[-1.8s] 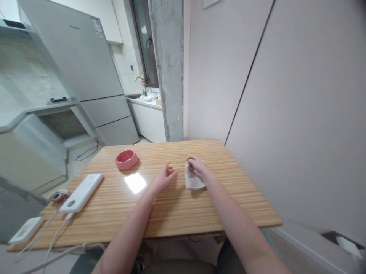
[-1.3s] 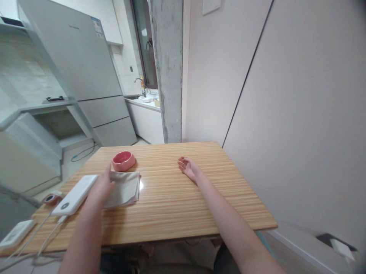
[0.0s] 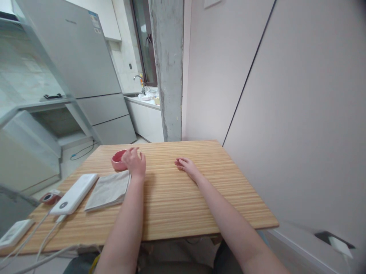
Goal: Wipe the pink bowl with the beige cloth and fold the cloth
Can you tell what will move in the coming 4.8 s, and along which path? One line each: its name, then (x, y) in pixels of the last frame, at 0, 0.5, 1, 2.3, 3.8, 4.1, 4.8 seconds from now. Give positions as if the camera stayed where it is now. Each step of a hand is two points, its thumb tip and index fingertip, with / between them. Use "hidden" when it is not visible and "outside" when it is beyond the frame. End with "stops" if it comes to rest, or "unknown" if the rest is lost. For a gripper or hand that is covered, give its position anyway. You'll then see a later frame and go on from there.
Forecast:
pink bowl: (121, 161) (150, 151) (174, 160) (174, 161) (176, 157) (174, 154) (176, 152)
beige cloth: (109, 190) (109, 190) (109, 190) (131, 185) (180, 160) (179, 160) hidden
left hand: (144, 154)/(141, 150) (155, 159)/(152, 158) (176, 169)/(173, 166) (125, 183)/(118, 168) (173, 158)/(165, 150) (173, 156)/(166, 152) (176, 156)/(167, 151)
right hand: (178, 160)/(178, 160) (183, 156)/(184, 156) (178, 161)/(181, 154) (178, 162)/(178, 154) (174, 170)/(175, 162) (176, 168)/(171, 159) unknown

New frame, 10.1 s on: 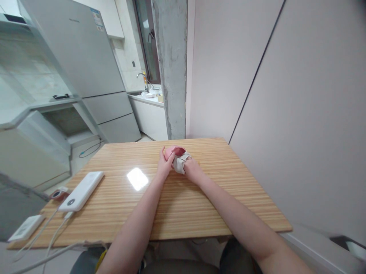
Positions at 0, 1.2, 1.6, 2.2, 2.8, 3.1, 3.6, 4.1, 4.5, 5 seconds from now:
left hand: (172, 153)/(164, 147) (176, 153)/(165, 149) (177, 154)/(166, 149) (180, 156)/(169, 148) (177, 155)/(172, 152) (179, 156)/(168, 145) (178, 155)/(165, 148) (180, 156)/(170, 150) (176, 154)/(168, 150) (176, 154)/(171, 151)

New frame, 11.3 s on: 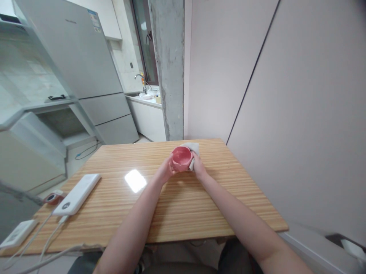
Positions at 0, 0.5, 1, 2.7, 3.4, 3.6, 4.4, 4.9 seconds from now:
right hand: (193, 151)/(186, 151) (190, 151)/(185, 152) (186, 153)/(183, 151) (192, 153)/(187, 150) (192, 152)/(186, 152) (186, 156)/(183, 152) (192, 152)/(185, 151) (191, 153)/(183, 152)

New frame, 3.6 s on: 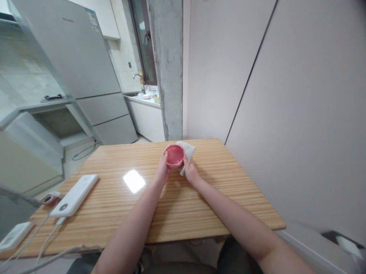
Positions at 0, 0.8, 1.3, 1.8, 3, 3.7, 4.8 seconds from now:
pink bowl: (174, 157) (180, 161) (178, 161) hidden (219, 148) stops
beige cloth: (187, 153) (191, 155) (189, 155) (175, 179) (175, 174) (172, 164) (177, 164)
left hand: (168, 150)/(174, 149) (177, 156)/(179, 155) (173, 154)/(176, 153) unknown
right hand: (185, 156)/(182, 152) (191, 152)/(184, 151) (190, 153)/(182, 152) (178, 161)/(177, 162) (212, 151)/(218, 147) (188, 166)/(189, 165) (194, 165)/(195, 157)

